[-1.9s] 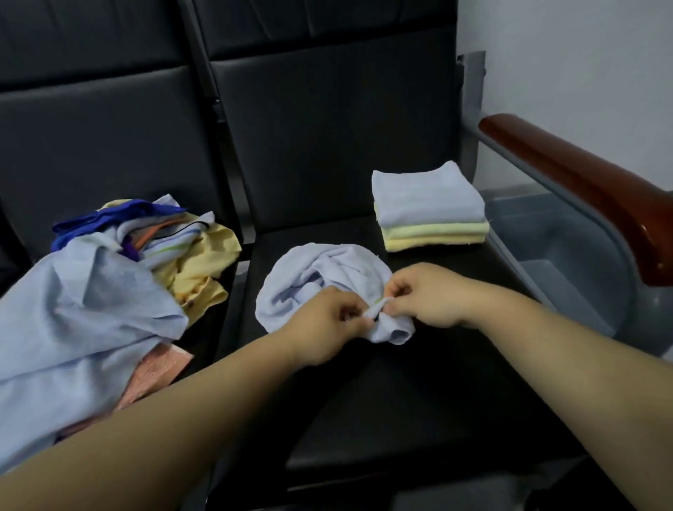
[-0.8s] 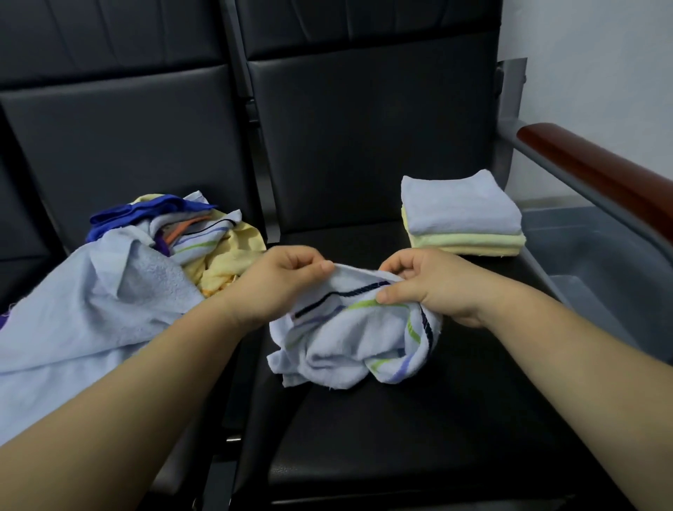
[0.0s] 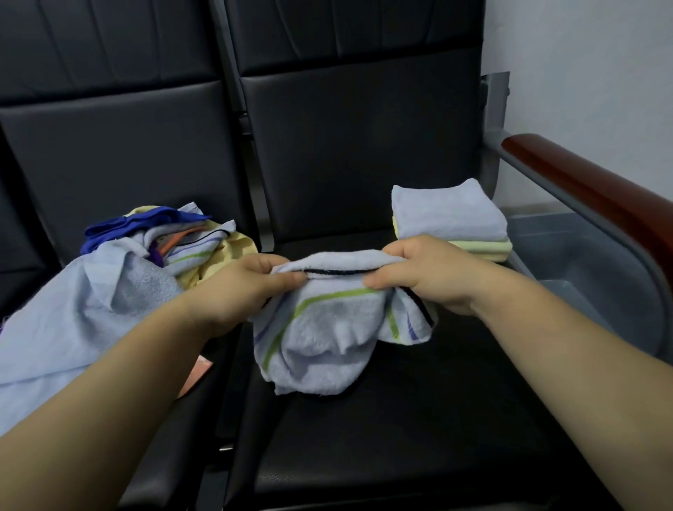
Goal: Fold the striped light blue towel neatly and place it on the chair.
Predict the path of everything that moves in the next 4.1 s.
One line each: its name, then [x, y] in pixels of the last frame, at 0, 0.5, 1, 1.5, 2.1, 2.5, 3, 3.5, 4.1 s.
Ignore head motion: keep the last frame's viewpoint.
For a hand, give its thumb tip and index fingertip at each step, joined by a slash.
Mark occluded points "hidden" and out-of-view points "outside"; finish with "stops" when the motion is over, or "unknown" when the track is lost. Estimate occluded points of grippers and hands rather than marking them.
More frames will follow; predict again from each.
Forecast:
striped light blue towel: [334, 318] [331, 328] [326, 316] [326, 316] [330, 309] [337, 305] [341, 302] [324, 246] [294, 218]
left hand: [306, 276]/[307, 288] [322, 318]/[307, 303] [302, 268]/[311, 266] [299, 254]/[310, 253] [313, 257]/[327, 251] [301, 267]/[306, 275] [296, 298]/[280, 291] [243, 210]/[252, 171] [193, 163]/[183, 151]
right hand: [360, 285]/[379, 289] [377, 311]/[391, 311] [373, 338]/[370, 318] [374, 351]/[365, 320] [373, 339]/[386, 321] [366, 316]/[353, 289] [377, 290]/[378, 277] [400, 181]/[425, 158] [364, 182]/[364, 168]

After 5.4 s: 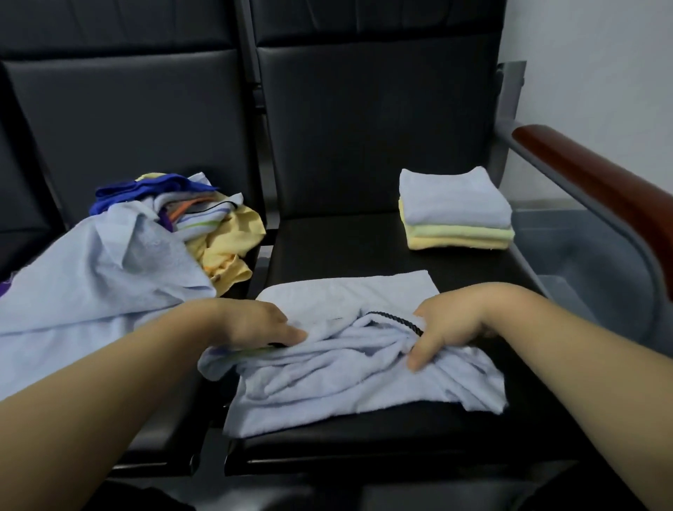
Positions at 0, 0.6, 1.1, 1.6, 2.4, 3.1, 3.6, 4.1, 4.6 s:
striped light blue towel: [352, 358] [359, 363] [364, 365] [362, 366] [362, 365] [356, 360] [312, 213] [325, 229] [342, 305]
left hand: [307, 332]/[279, 345] [296, 292]/[284, 304] [298, 288]/[285, 299] [295, 284]/[283, 293] [289, 282]/[274, 286] [250, 275]/[245, 281] [176, 144]/[181, 157] [197, 216]/[189, 229] [228, 305]/[225, 311]
right hand: [411, 372]/[414, 358] [395, 299]/[407, 304] [397, 277]/[400, 270] [428, 273]/[415, 265] [416, 275]/[423, 272] [425, 274]/[424, 277] [437, 136]/[426, 153] [453, 209]/[459, 225] [453, 274]/[450, 286]

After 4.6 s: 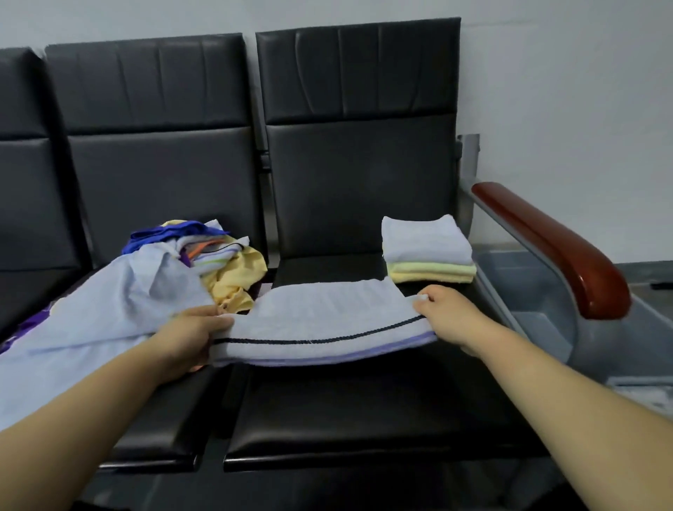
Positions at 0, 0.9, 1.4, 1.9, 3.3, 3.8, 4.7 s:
striped light blue towel: [326, 325] [333, 357] [334, 353] [333, 353] [342, 325] [345, 310] [325, 316]
left hand: [233, 325]/[231, 328] [242, 305]/[243, 314] [245, 306]/[242, 312] [262, 312]/[251, 301] [401, 391]/[403, 376] [327, 306]/[326, 313] [266, 299]/[261, 311]
right hand: [417, 300]/[416, 310] [400, 299]/[404, 307] [405, 295]/[407, 303] [395, 302]/[403, 296] [413, 329]/[427, 334] [391, 269]/[394, 271] [330, 273]/[338, 275]

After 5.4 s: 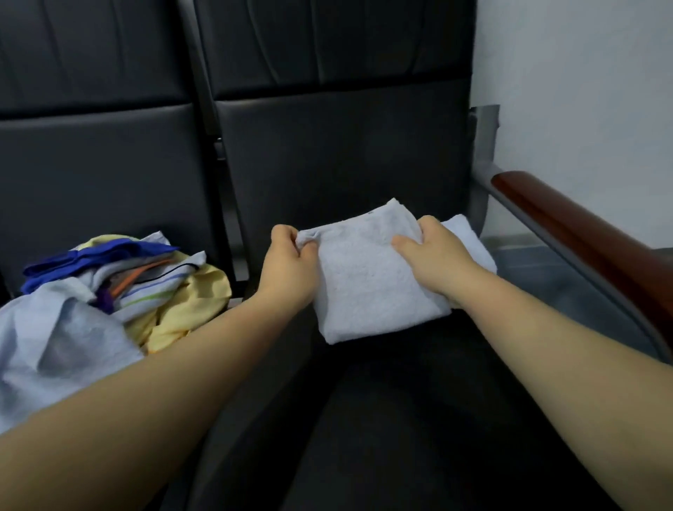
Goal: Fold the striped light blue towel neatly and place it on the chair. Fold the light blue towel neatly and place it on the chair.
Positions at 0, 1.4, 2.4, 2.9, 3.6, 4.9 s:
striped light blue towel: [373, 276] [441, 251] stops
plain light blue towel: [58, 353] outside outside outside [317, 408] [315, 392]
left hand: [308, 234]/[302, 240] [62, 347]/[40, 335] outside outside [273, 315]/[269, 279] [295, 391]/[286, 404]
right hand: [397, 231]/[406, 235] [169, 356]/[187, 347] [9, 302]/[35, 309] outside [336, 241]/[340, 218] [371, 364]/[353, 365]

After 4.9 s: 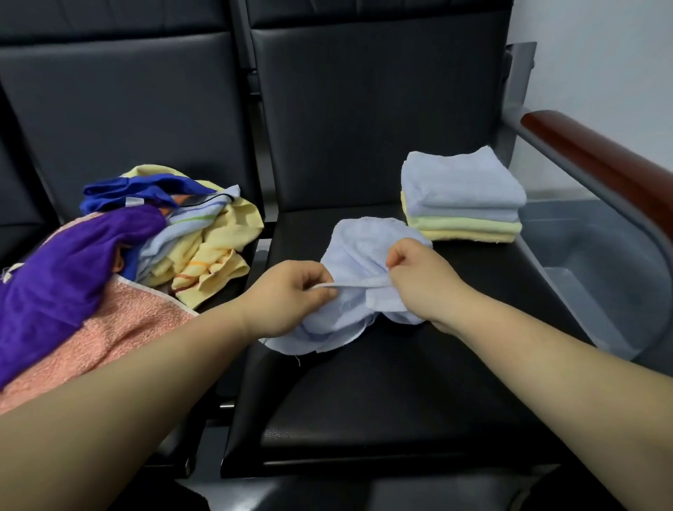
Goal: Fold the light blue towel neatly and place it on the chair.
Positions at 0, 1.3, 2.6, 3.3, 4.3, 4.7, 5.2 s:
plain light blue towel: [355, 284] [350, 200] [365, 160] [319, 199] [334, 198] [344, 296] [345, 351]
left hand: [335, 289]/[327, 299] [288, 135]/[279, 135] outside [250, 116]/[250, 87] [252, 211]/[237, 206] [297, 323]/[288, 307] [295, 361]/[294, 361]
right hand: [401, 271]/[386, 271] [395, 139]/[400, 154] [440, 84]/[471, 49] [402, 79]/[406, 94] [389, 236]/[403, 229] [388, 307]/[411, 300] [385, 358]/[399, 353]

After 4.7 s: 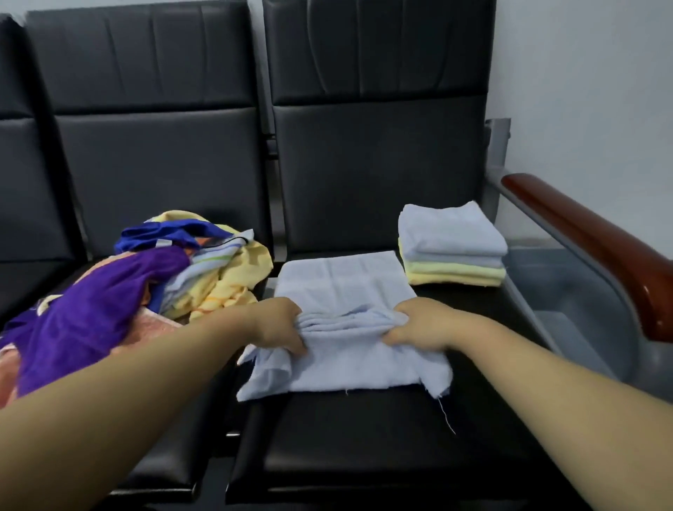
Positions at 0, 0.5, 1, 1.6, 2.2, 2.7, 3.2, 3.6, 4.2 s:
plain light blue towel: [345, 332] [345, 383] [349, 399] [353, 392] [354, 394] [352, 397] [350, 396] [350, 392] [339, 359]
left hand: [302, 355]/[294, 341] [299, 390]/[298, 392] [311, 379]/[302, 381] [297, 338]/[278, 352] [284, 312]/[282, 323] [284, 312]/[278, 313] [281, 310]/[272, 311] [247, 306]/[246, 309] [225, 264]/[228, 267]
right hand: [384, 343]/[405, 337] [380, 388]/[395, 387] [391, 386]/[401, 384] [386, 320]/[391, 323] [398, 304]/[391, 300] [396, 304]/[395, 303] [395, 308]/[400, 308] [401, 305]/[403, 303] [406, 257]/[406, 258]

